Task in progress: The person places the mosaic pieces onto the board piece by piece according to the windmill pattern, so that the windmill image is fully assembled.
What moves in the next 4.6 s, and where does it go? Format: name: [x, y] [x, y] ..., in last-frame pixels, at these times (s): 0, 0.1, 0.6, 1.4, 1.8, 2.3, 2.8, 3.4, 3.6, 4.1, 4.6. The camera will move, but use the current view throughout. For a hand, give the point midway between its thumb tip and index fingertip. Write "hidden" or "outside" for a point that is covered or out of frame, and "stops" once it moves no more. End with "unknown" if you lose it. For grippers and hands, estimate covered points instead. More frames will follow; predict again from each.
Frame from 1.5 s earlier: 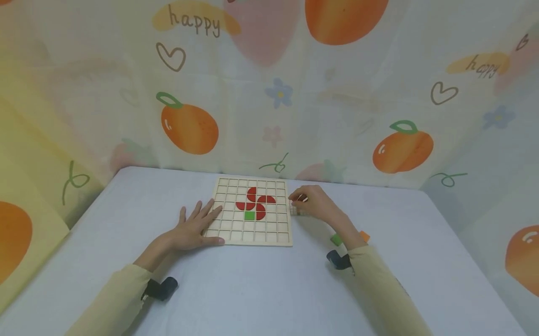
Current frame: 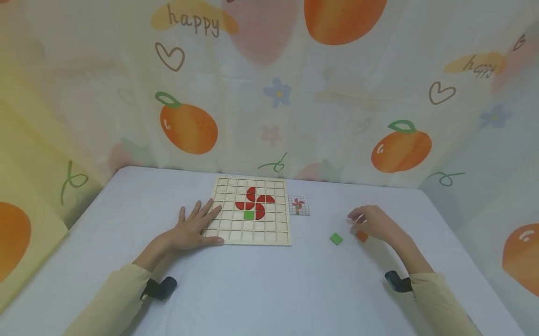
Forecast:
orange square mosaic tile: [362, 236] [362, 236] [362, 236] [353, 227] [338, 224] [323, 222] [310, 222] [291, 222] [283, 223] [269, 222] [252, 224]
right hand: [344, 224] [346, 227] [354, 235] [347, 226] [331, 222] [316, 220] [302, 220] [283, 221] [275, 221] [260, 220] [244, 221]

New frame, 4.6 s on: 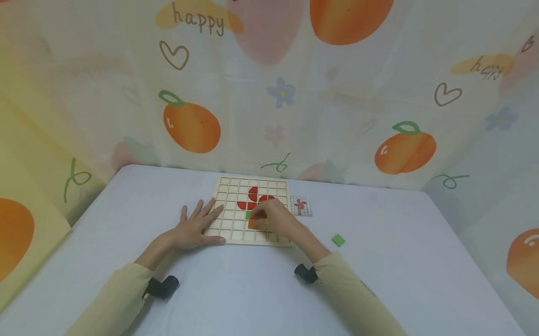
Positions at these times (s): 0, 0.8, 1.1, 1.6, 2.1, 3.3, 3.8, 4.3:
green square mosaic tile: [338, 240] [338, 240] [338, 240] [338, 240] [338, 240] [338, 240] [330, 237] [314, 225]
right hand: [246, 221] [242, 221] [242, 222] [243, 222] [261, 218] [334, 239] [327, 234] [311, 223]

